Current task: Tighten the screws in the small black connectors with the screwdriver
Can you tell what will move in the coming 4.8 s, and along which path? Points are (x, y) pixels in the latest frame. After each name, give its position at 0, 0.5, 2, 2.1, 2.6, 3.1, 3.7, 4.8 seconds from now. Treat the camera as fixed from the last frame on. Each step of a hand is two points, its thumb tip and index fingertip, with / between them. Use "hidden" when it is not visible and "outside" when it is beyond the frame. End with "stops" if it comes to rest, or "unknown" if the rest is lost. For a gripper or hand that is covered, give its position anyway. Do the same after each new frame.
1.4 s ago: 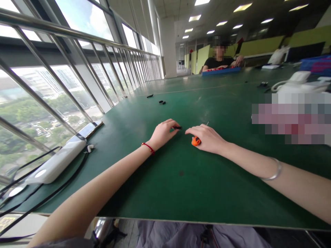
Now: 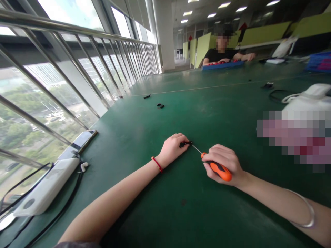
orange and black screwdriver: (213, 165) (214, 164) (216, 157) (217, 155) (214, 150) (217, 157) (215, 150) (212, 152)
right hand: (205, 164)/(204, 165) (205, 162)/(204, 164) (204, 153)/(205, 148) (206, 151)/(205, 145) (207, 152)/(210, 140) (206, 153)/(208, 144) (208, 151)/(211, 141) (206, 154)/(208, 145)

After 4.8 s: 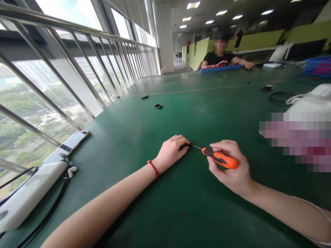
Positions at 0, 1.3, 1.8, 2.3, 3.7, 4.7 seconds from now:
orange and black screwdriver: (216, 156) (219, 163) (216, 156) (219, 164) (216, 153) (220, 161)
right hand: (208, 158)/(211, 149) (206, 157)/(206, 151) (209, 156)/(213, 144) (207, 159)/(211, 147) (208, 152)/(205, 148) (209, 157)/(209, 158)

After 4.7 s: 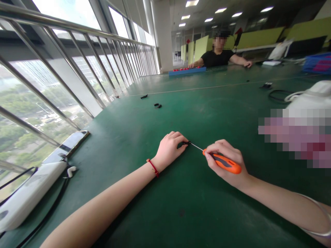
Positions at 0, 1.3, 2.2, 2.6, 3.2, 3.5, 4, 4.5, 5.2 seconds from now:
orange and black screwdriver: (218, 159) (215, 150) (219, 158) (217, 159) (216, 160) (216, 159) (216, 157) stops
right hand: (207, 155)/(207, 156) (208, 153)/(211, 142) (205, 154)/(206, 143) (206, 155)/(207, 141) (204, 156)/(206, 145) stops

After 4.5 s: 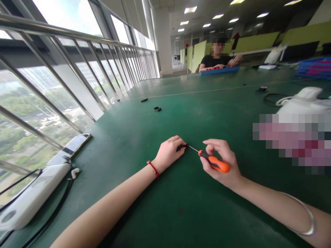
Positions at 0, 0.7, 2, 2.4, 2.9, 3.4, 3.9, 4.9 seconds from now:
orange and black screwdriver: (210, 160) (210, 159) (213, 151) (201, 156) (201, 157) (201, 157) (208, 151) (213, 159)
right hand: (202, 158)/(203, 148) (202, 157)/(203, 147) (204, 150)/(200, 148) (198, 159)/(192, 154) (198, 159)/(191, 154) (198, 159)/(192, 154) (199, 152)/(195, 149) (204, 157)/(205, 158)

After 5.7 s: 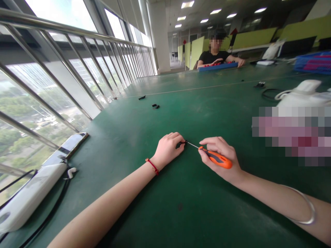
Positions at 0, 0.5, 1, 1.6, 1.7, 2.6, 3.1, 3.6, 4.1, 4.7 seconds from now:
orange and black screwdriver: (212, 156) (207, 153) (211, 158) (212, 152) (212, 157) (210, 147) (205, 149) (204, 150) (203, 147) (204, 143)
small black connector: (181, 143) (181, 143) (182, 143) (183, 142) (183, 142) (182, 142) (189, 147) (190, 149) (189, 147) (171, 137)
left hand: (183, 144)/(184, 145) (183, 144)/(184, 145) (183, 144)/(184, 144) (184, 144)/(185, 143) (184, 144)/(185, 144) (183, 143)/(184, 143) (188, 148)/(189, 147) (190, 150)/(191, 149) (188, 147)/(189, 148) (169, 140)/(171, 140)
right hand: (201, 152)/(201, 145) (202, 153)/(201, 144) (200, 153)/(201, 145) (203, 153)/(206, 141) (202, 154)/(203, 145) (201, 147)/(199, 146) (196, 150)/(192, 146) (195, 150)/(193, 149) (196, 148)/(193, 145) (197, 145)/(195, 143)

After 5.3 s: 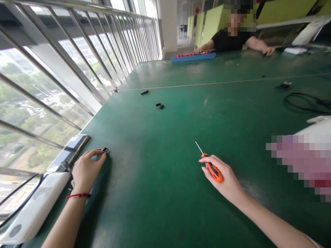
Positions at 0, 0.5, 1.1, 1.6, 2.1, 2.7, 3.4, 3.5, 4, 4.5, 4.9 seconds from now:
orange and black screwdriver: (211, 167) (210, 168) (211, 167) (210, 167) (219, 165) (221, 145) (217, 141) (217, 141) (216, 145) (216, 145) (215, 148)
small black connector: (105, 150) (104, 149) (103, 149) (104, 150) (114, 149) (185, 137) (184, 138) stops
left hand: (104, 153)/(102, 153) (101, 152)/(99, 152) (103, 151)/(100, 150) (103, 150)/(101, 152) (117, 150)/(116, 148) (186, 139)/(187, 136) (187, 140)/(190, 137) (185, 139)/(188, 138) stops
right hand: (204, 168)/(200, 165) (204, 169)/(200, 166) (204, 169)/(200, 165) (204, 169)/(199, 166) (210, 165)/(207, 163) (215, 140)/(218, 137) (211, 136)/(211, 138) (211, 136)/(211, 139) (209, 140)/(209, 142) (208, 140)/(209, 142) (206, 141)/(211, 139)

